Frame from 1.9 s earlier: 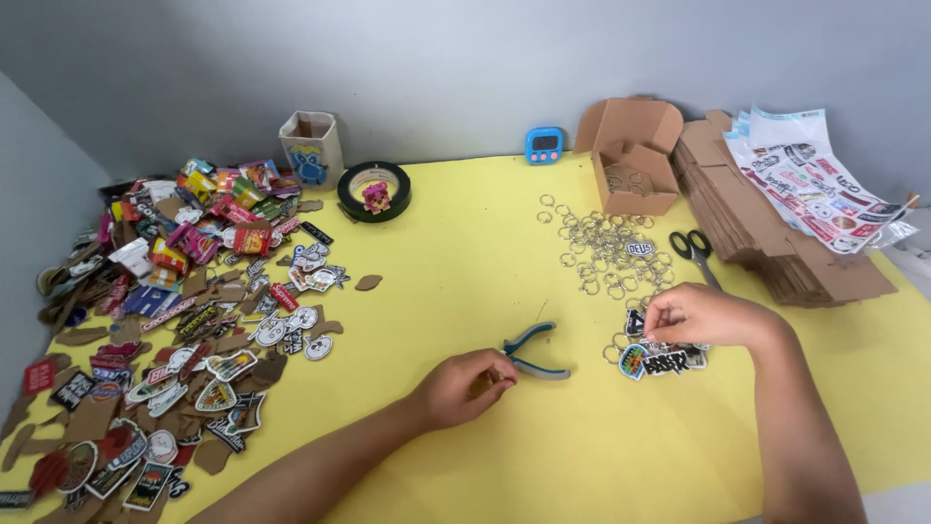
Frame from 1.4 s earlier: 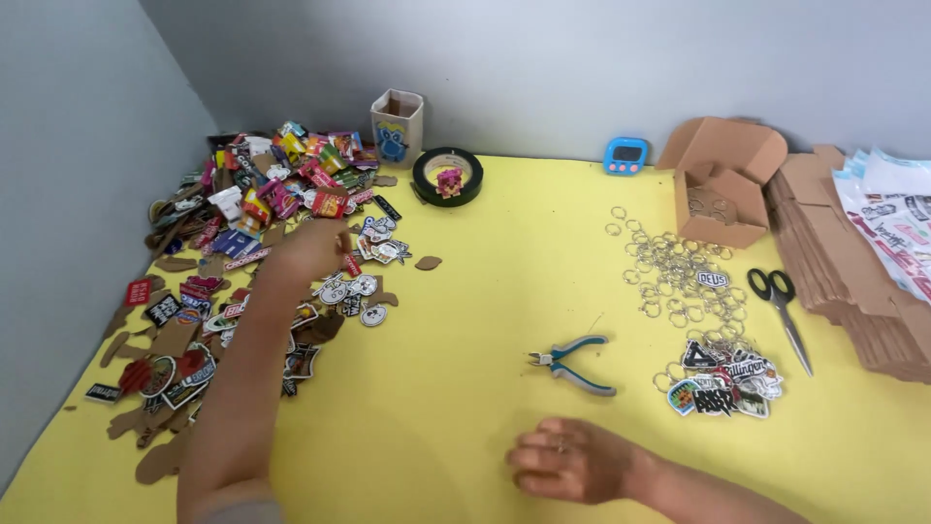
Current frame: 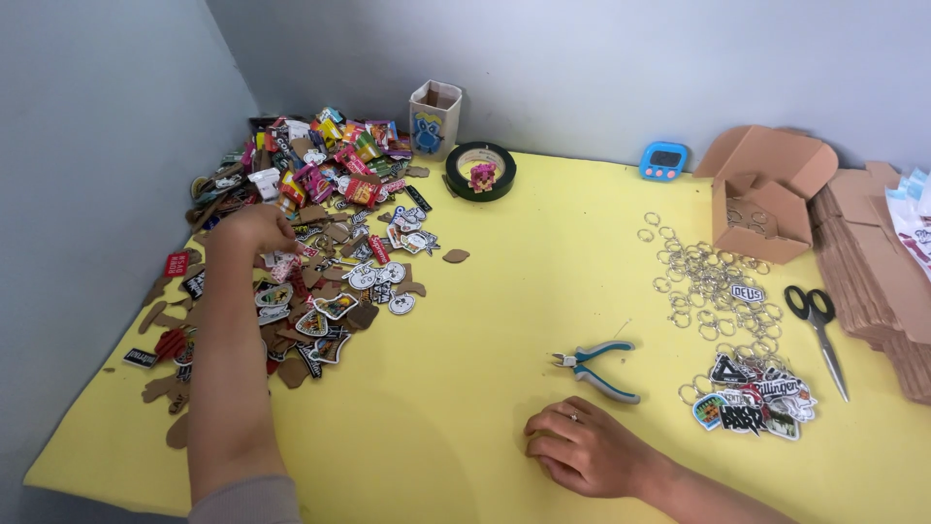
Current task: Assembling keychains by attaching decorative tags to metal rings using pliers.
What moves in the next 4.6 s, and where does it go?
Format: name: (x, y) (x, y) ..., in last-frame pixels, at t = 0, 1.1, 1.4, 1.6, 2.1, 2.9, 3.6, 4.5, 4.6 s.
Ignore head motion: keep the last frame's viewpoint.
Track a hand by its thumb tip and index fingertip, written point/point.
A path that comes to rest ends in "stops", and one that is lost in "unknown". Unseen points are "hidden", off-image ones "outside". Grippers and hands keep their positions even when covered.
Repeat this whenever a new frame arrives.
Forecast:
small red-and-white cardboard logo tag: (282, 263) (439, 245) (549, 341) (549, 337) (551, 344) (552, 335) (586, 338) stops
teal-and-grey pliers: (589, 367) (589, 367) (589, 367) (589, 367) (589, 367) (589, 367) (630, 329) (645, 316) (645, 316)
left hand: (301, 249)/(293, 251) (447, 244)/(451, 239) (548, 340)/(560, 330) (549, 347)/(556, 321) (554, 359)/(558, 337) (546, 337)/(554, 329) (577, 340)/(576, 332) (574, 345)/(570, 341) (576, 348)/(571, 342)
right hand: (537, 452)/(534, 453) (536, 449)/(533, 448) (603, 360)/(591, 352) (640, 333)/(623, 325) (623, 333)/(633, 334) (624, 336)/(627, 335) (626, 337)/(629, 328) (601, 347)/(602, 350) (598, 345)/(603, 350)

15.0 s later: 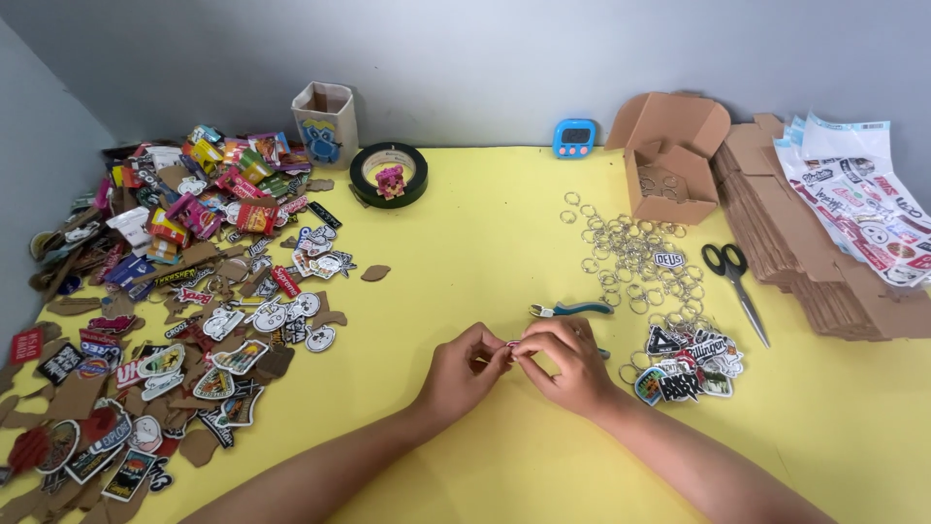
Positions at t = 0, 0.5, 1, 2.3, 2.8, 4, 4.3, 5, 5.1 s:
small red-and-white cardboard logo tag: (511, 344) (511, 336) (498, 322) (516, 348) (516, 347) (512, 348) (512, 354) stops
left hand: (509, 355)/(502, 354) (493, 334)/(492, 335) (489, 330)/(502, 320) (508, 360)/(509, 353) (509, 358)/(509, 351) (502, 354)/(482, 325) (507, 362)/(490, 337) (510, 369)/(493, 345) (509, 366)/(491, 345)
right hand: (517, 353)/(519, 352) (536, 353)/(538, 354) (508, 388)/(512, 388) (536, 342)/(537, 350) (537, 342)/(538, 350) (530, 347)/(539, 352) (527, 347)/(535, 351) (518, 354)/(527, 353) (523, 347)/(530, 347)

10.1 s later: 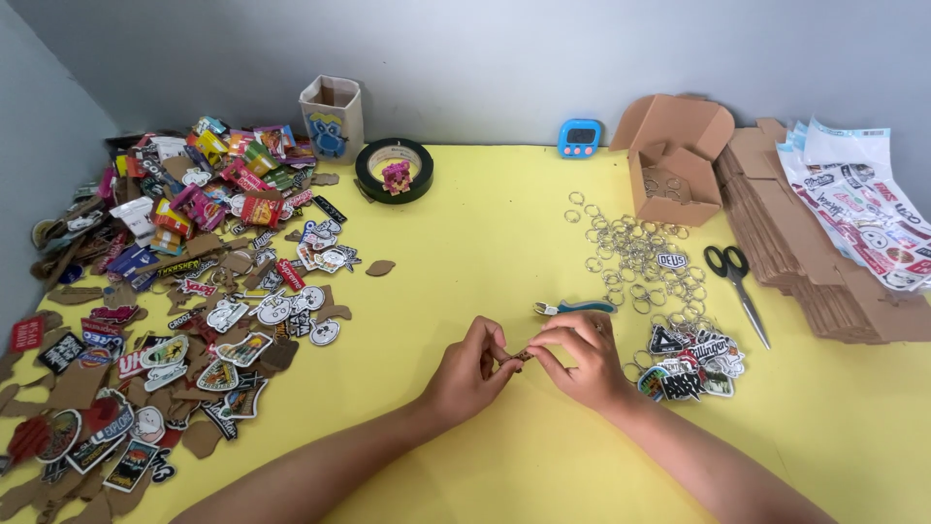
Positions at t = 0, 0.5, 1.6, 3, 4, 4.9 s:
small red-and-white cardboard logo tag: (519, 355) (514, 337) (518, 341) (524, 359) (517, 347) (521, 351)
left hand: (516, 366)/(499, 349) (506, 346)/(490, 341) (505, 338)/(505, 331) (517, 358)/(494, 339) (513, 351)/(487, 337) (512, 352)/(487, 340)
right hand: (532, 346)/(535, 343) (558, 337)/(556, 338) (532, 357)/(534, 359) (527, 350)/(531, 347) (522, 353)/(526, 352) (531, 346)/(536, 346)

